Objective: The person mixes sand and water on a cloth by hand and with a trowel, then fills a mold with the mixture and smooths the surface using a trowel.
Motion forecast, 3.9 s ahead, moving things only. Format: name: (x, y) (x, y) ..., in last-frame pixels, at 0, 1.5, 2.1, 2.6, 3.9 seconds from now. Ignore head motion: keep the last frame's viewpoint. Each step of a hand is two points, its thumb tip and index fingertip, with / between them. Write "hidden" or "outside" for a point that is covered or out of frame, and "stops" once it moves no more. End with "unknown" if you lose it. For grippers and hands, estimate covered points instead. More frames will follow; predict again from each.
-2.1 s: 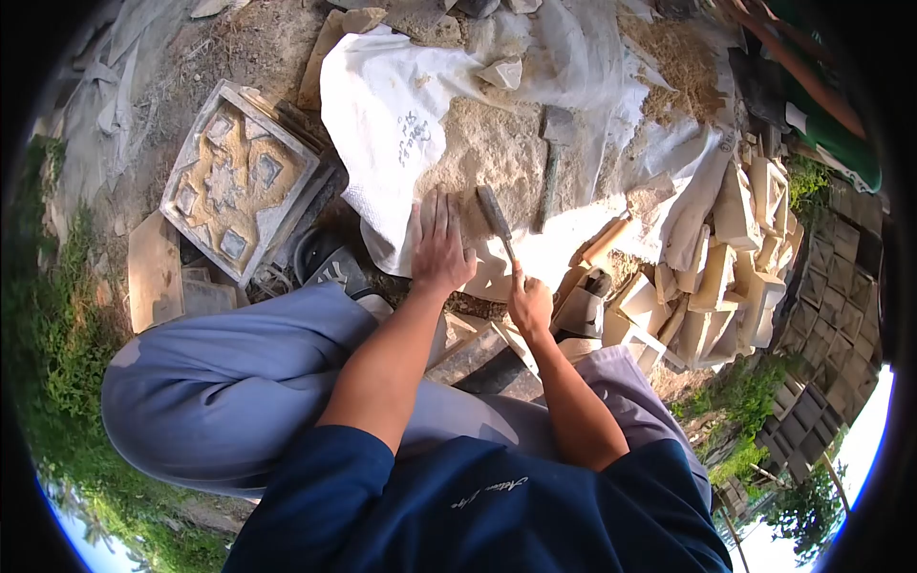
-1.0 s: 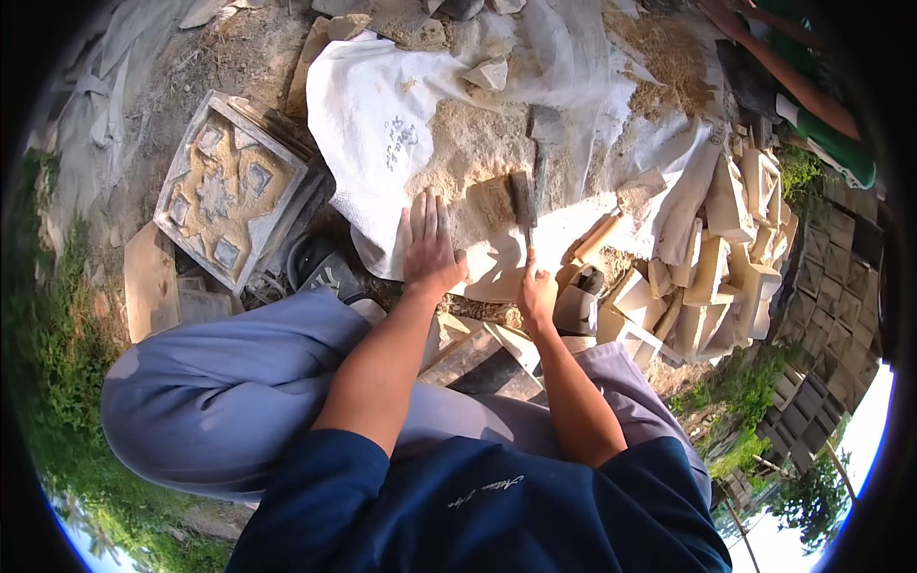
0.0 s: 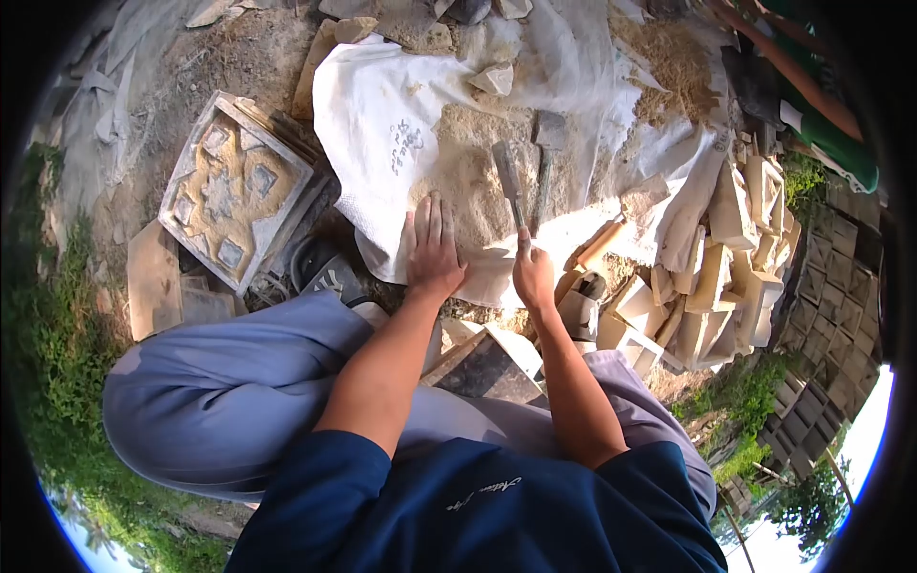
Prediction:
long-handled metal scraper: (512, 189) (569, 151) (566, 151) (565, 159) (475, 223)
left hand: (464, 254)/(441, 203) (463, 221)/(451, 186) (468, 201)/(463, 194) (476, 223)/(468, 217) (462, 273)/(423, 220)
right hand: (521, 230)/(521, 266) (578, 204)/(584, 213) (566, 210)/(582, 213) (554, 217)/(561, 215) (496, 260)/(513, 288)

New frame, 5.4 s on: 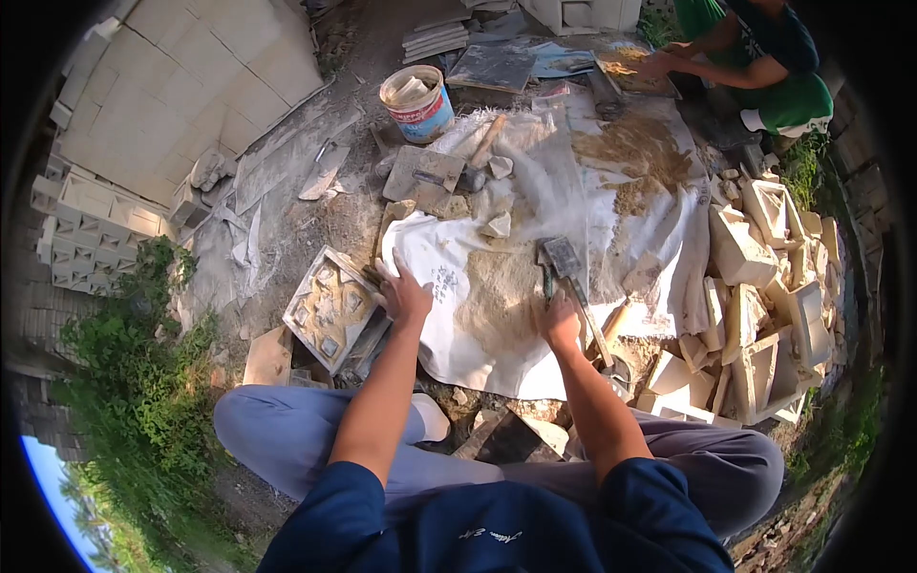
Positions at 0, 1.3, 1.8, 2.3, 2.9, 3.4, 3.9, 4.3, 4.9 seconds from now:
translucent plastic jar: (411, 92) (411, 92) (411, 92) (411, 92) (411, 92) (406, 94) (400, 82) (393, 79) (390, 66)
left hand: (431, 284)/(393, 251) (396, 303)/(375, 264) (365, 197)/(339, 161) (382, 167)/(365, 146) (368, 172)/(359, 164) (358, 178)/(351, 172) (365, 173)/(355, 164) (370, 168)/(361, 160) (373, 175)/(363, 166)
right hand: (534, 301)/(557, 292) (542, 314)/(558, 313) (525, 169)/(543, 155) (500, 148)/(509, 142) (402, 105)/(407, 97) (406, 102)/(402, 90) (400, 90)/(401, 83) (396, 93)/(400, 86) (385, 79)/(393, 69)

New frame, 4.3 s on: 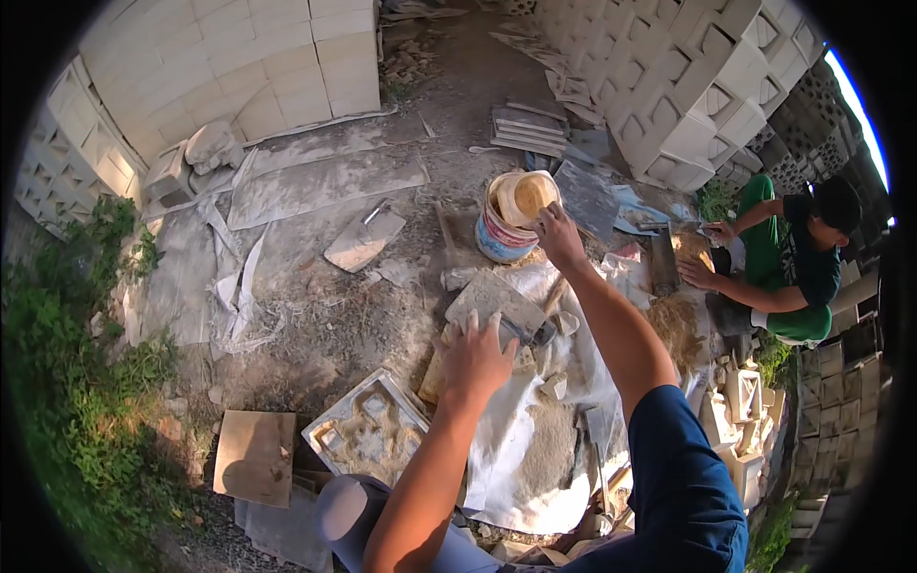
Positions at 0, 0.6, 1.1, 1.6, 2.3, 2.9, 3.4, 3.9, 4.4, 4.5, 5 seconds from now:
translucent plastic jar: (527, 199) (553, 199) (663, 362) (659, 461) (683, 488) (731, 450) (700, 426) (591, 206) (517, 201) stops
left hand: (513, 342)/(491, 314) (513, 352)/(492, 323) (507, 364)/(486, 337) (524, 376)/(504, 342) (513, 376)/(493, 341) unknown
right hand: (533, 226)/(540, 219) (554, 224)/(565, 215) (672, 412)/(683, 397) (662, 513)/(671, 500) (678, 551)/(697, 536) (719, 512)/(741, 498) (703, 469)/(723, 450) (592, 244)/(610, 233) (531, 208)/(541, 202) (533, 225)/(539, 217) (606, 386)/(608, 365)

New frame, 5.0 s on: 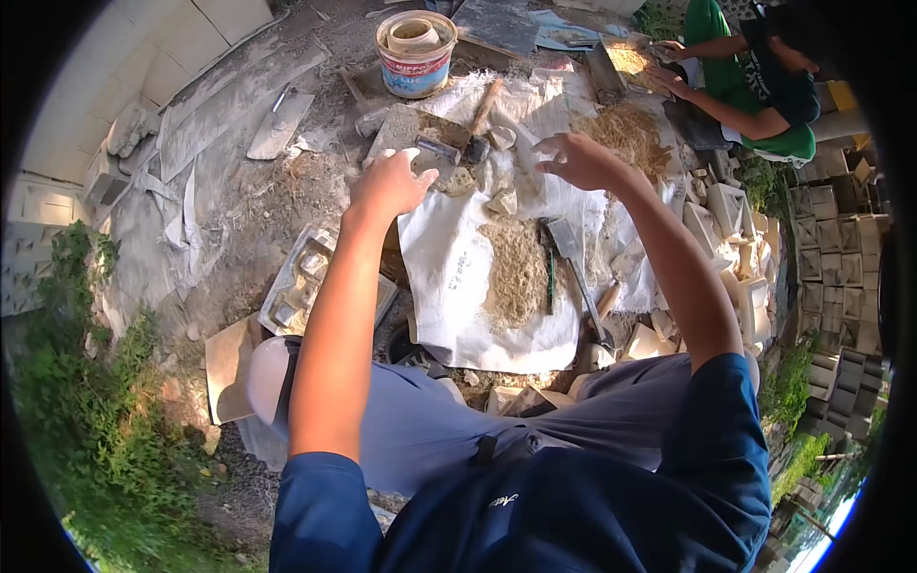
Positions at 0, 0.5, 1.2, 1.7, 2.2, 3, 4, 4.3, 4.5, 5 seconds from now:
green-handled tool with dark head: (550, 264) (550, 264) (550, 264) (550, 264) (550, 264) (546, 255) (586, 226) stops
left hand: (435, 173)/(410, 153) (430, 296)/(416, 233) (433, 263)/(422, 238) (419, 283)/(404, 258) (491, 316)/(498, 298) (487, 341)/(478, 322) (488, 338)/(477, 320) (489, 329)/(469, 316) (475, 336)/(463, 343) (479, 335)/(465, 336)
right hand: (537, 168)/(537, 150) (580, 248)/(581, 252) (555, 277)/(557, 282) (546, 287)/(556, 297) (581, 294)/(590, 287) (547, 308)/(559, 309) (612, 255)/(610, 266) (628, 292)/(634, 296) (614, 281)/(608, 296) (604, 291)/(607, 300)

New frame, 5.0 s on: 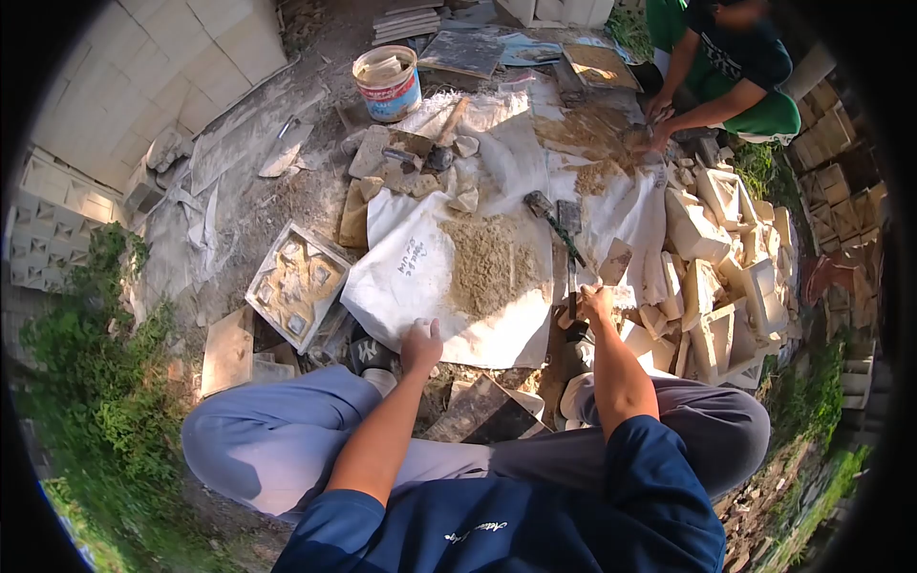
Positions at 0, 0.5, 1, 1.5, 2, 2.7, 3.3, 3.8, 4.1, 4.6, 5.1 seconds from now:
white woven sack: (441, 278) (441, 278) (441, 278) (441, 278) (441, 278) (430, 279) (436, 276) (433, 271) (426, 269) stops
wooden-handled trowel: (613, 266) (563, 225) (527, 230) (494, 226) (466, 269) (529, 249) (532, 261) (483, 277) (471, 264) (481, 248) (471, 271)
left hand: (434, 321)/(425, 325) (443, 324)/(420, 284) (446, 331)/(401, 287) (448, 326)/(401, 289) (445, 331)/(401, 286) (383, 312)/(351, 294) (392, 310)/(371, 318) (370, 278)/(364, 291) (362, 277)/(360, 292) (359, 260)/(352, 275) (358, 265)/(350, 285)
right hand: (581, 286)/(586, 296) (561, 257)/(574, 253) (536, 258)/(557, 233) (509, 254)/(520, 223) (495, 297)/(497, 265) (535, 275)/(550, 255) (522, 281)/(532, 280) (491, 304)/(503, 275) (490, 288)/(497, 258) (497, 273)/(504, 244) (494, 290)/(493, 262)

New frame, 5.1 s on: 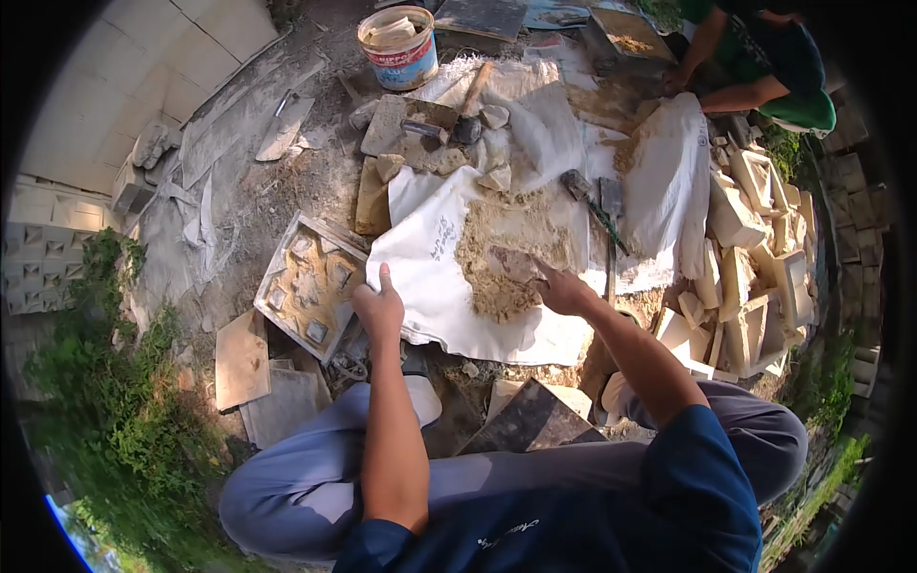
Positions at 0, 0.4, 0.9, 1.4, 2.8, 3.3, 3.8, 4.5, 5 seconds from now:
wooden-handled trowel: (517, 265) (520, 263) (514, 280) (506, 305) (542, 247) (555, 215) (549, 242) (592, 199) (585, 179)
left hand: (386, 264)/(376, 285) (379, 269)/(374, 294) (381, 262)/(379, 287) (382, 264)/(373, 293) (385, 259)/(377, 286) (398, 257)/(384, 258) (375, 252)/(359, 272) (373, 261)/(363, 277) (374, 271)/(362, 282)
right hand: (539, 283)/(536, 250) (536, 277)/(543, 258) (534, 296)/(540, 278) (527, 317)/(531, 292) (556, 274)/(565, 241) (563, 250)/(570, 218) (561, 271)/(575, 244) (570, 223)/(588, 230) (571, 219)/(582, 224)

